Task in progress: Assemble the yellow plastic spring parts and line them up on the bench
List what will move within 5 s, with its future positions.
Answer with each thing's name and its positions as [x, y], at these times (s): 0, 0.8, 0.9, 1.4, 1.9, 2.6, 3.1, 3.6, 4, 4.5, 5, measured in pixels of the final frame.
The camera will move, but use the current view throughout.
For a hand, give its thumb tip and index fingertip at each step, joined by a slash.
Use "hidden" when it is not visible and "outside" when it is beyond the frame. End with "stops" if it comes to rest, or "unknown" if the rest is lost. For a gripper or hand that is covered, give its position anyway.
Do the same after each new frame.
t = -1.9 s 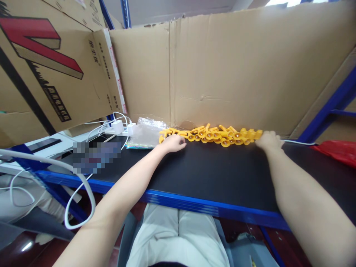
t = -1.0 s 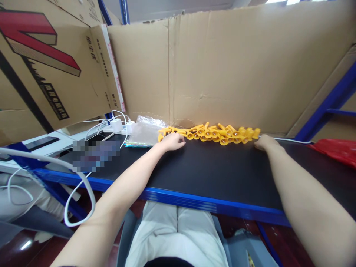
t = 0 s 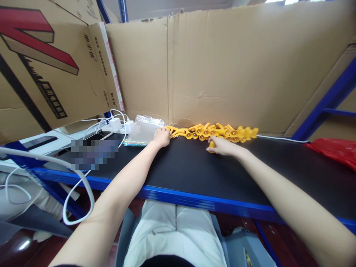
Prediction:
yellow plastic sleeve with ring: [212, 145] [209, 141] [208, 141] [206, 139] [206, 140] [204, 141] stops
yellow T-handle with metal spiral: [166, 130] [166, 125] [167, 121] [184, 132] [186, 139] stops
left hand: [169, 138]/[170, 134] [167, 127]/[167, 125] [167, 124]/[168, 122] [185, 134]/[186, 132] [186, 141]/[185, 140] [188, 141]/[186, 140] [189, 141]/[186, 141] [187, 140]/[186, 140] [187, 142]/[186, 139] stops
right hand: [209, 149]/[210, 145] [209, 145]/[206, 141] [208, 145]/[205, 141] [207, 142]/[204, 137] [207, 144]/[204, 140] [206, 143]/[201, 137] [203, 142]/[198, 135] [204, 139]/[201, 137] [203, 143]/[203, 137] [204, 141]/[203, 137] [205, 136]/[206, 143]

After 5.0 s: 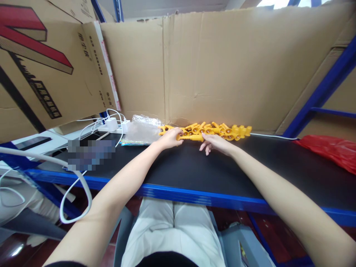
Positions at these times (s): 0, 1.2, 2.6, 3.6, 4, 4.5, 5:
yellow plastic sleeve with ring: [198, 138] [197, 137] [196, 137] [197, 136] [197, 137] [198, 137] [204, 130]
yellow T-handle with metal spiral: [180, 137] [180, 138] [180, 138] [180, 138] [181, 137] [181, 137] [186, 131]
left hand: [182, 141]/[183, 136] [182, 141]/[183, 136] [183, 141]/[183, 135] [184, 141]/[183, 135] [185, 141]/[185, 135] [186, 141]/[185, 136] [187, 135]/[187, 122]
right hand: [201, 135]/[201, 141] [199, 139]/[200, 140] [199, 138]/[200, 138] [199, 138]/[200, 135] [199, 135]/[203, 139] [199, 133]/[205, 138] [208, 126]/[208, 129]

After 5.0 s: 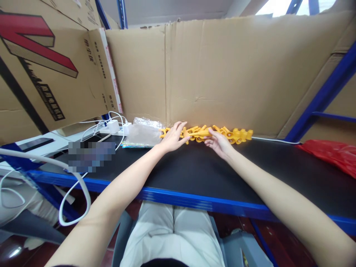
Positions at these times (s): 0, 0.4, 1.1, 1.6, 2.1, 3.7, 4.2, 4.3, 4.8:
yellow plastic sleeve with ring: [205, 133] [223, 123] [190, 125] [191, 132] hidden hidden hidden hidden hidden
yellow T-handle with metal spiral: [187, 134] [209, 117] [189, 117] [190, 128] hidden hidden hidden hidden hidden
yellow plastic sleeve with ring: hidden hidden hidden hidden hidden [249, 135] [249, 136] [249, 136] [249, 126]
yellow T-handle with metal spiral: hidden hidden hidden [169, 138] [168, 137] [174, 133] stops
left hand: [188, 138]/[187, 125] [179, 141]/[179, 135] [179, 141]/[179, 136] [169, 140]/[171, 138] [168, 140]/[170, 137] [176, 137]/[172, 140] [175, 137]/[172, 140] [175, 135]/[173, 138] [174, 133]/[174, 130]
right hand: [209, 130]/[208, 132] [218, 126]/[227, 123] [191, 127]/[190, 122] [193, 132]/[190, 130] [193, 137]/[188, 126] [242, 134]/[240, 139] [241, 138]/[242, 141] [244, 144]/[242, 143] [245, 130]/[245, 129]

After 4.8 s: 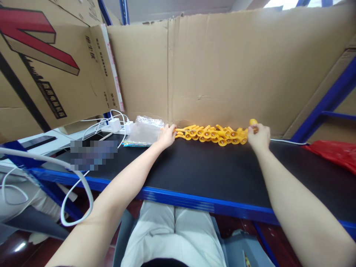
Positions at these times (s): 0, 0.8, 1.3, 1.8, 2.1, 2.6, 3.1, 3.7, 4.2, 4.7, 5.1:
yellow plastic sleeve with ring: [254, 125] [207, 137] [198, 139] [196, 138] [198, 138] [197, 137] stops
yellow T-handle with metal spiral: [175, 131] [180, 137] stops
left hand: [176, 132]/[176, 129] [179, 140]/[178, 134] stops
right hand: [249, 129]/[250, 128] [211, 142]/[208, 136] [199, 143]/[197, 138] [199, 135]/[199, 136] [200, 132]/[202, 143] [198, 140]/[198, 136] [199, 131]/[200, 145] [198, 139]/[198, 141] [200, 132]/[199, 145] [198, 139]/[197, 140] [198, 139]/[197, 140]

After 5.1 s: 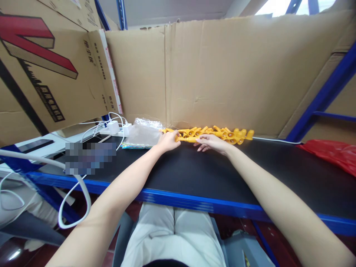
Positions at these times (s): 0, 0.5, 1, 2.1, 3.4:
yellow plastic sleeve with ring: [193, 139] [203, 129] [221, 127] hidden hidden
yellow T-handle with metal spiral: [179, 139] [185, 128] [215, 118] hidden hidden
left hand: [179, 141]/[179, 136] [180, 133]/[176, 124] [173, 145]/[171, 139] [167, 133]/[171, 130] [178, 131]/[178, 133]
right hand: [195, 140]/[195, 142] [205, 127]/[205, 128] [221, 131]/[221, 123] [215, 139]/[217, 125] [214, 141]/[216, 127]

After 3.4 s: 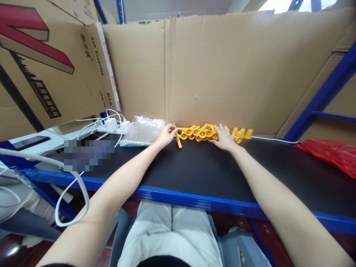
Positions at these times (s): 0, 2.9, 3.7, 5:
yellow plastic sleeve with ring: hidden [252, 124] [202, 138] [193, 138]
left hand: [177, 129]/[177, 131] [179, 135]/[179, 133] [178, 138]/[175, 134] [177, 140]/[178, 135]
right hand: [213, 140]/[215, 126] [249, 127]/[256, 123] [208, 141]/[202, 138] [196, 137]/[197, 140]

